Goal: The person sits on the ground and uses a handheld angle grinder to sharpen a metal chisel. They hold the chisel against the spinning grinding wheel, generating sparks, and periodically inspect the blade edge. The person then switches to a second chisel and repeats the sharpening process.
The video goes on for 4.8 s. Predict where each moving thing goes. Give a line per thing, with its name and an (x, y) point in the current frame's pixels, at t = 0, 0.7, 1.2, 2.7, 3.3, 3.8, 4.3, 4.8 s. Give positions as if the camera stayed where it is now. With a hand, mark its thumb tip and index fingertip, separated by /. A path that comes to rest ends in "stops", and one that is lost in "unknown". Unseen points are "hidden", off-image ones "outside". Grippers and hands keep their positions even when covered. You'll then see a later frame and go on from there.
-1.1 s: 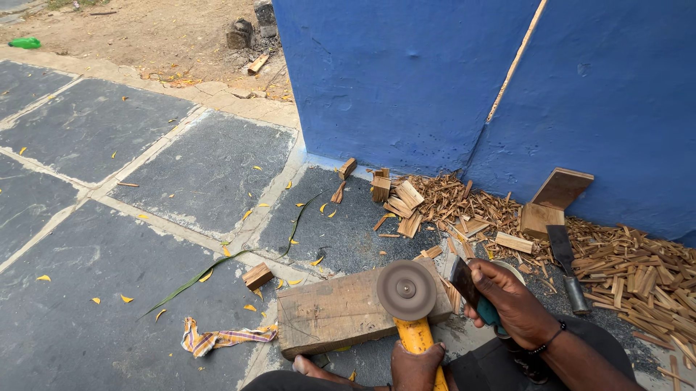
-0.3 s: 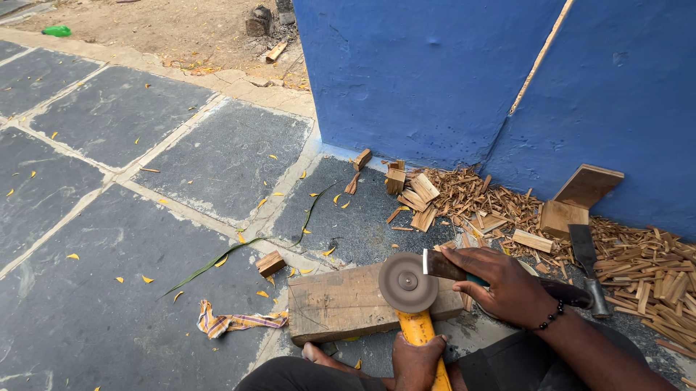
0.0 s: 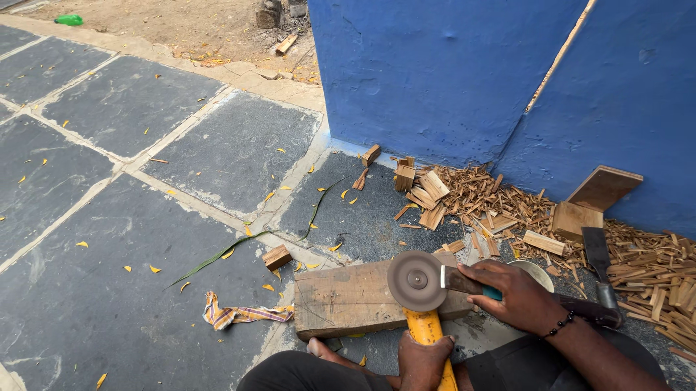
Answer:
wide chisel with teal band and dark handle: (502, 295) (499, 297) (500, 298) (497, 302) (495, 296) (521, 319) (517, 350) (518, 296)
right hand: (469, 301)/(456, 261) (465, 302)/(453, 267) (465, 305)/(455, 269) (465, 305)/(456, 271) (463, 300)/(454, 267) (518, 267)/(480, 270) (522, 297)/(480, 293) (476, 294)/(469, 257)

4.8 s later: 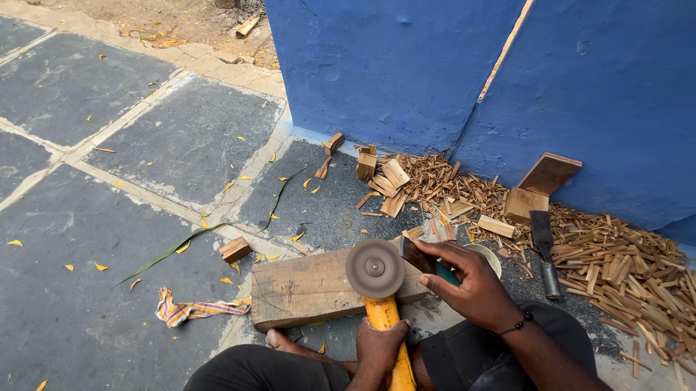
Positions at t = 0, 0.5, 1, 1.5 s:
wide chisel with teal band and dark handle: (457, 281) (453, 283) (445, 285) (444, 273)
right hand: (418, 281)/(413, 245) (421, 289)/(410, 255) (414, 294)/(404, 259) (414, 276)/(409, 245)

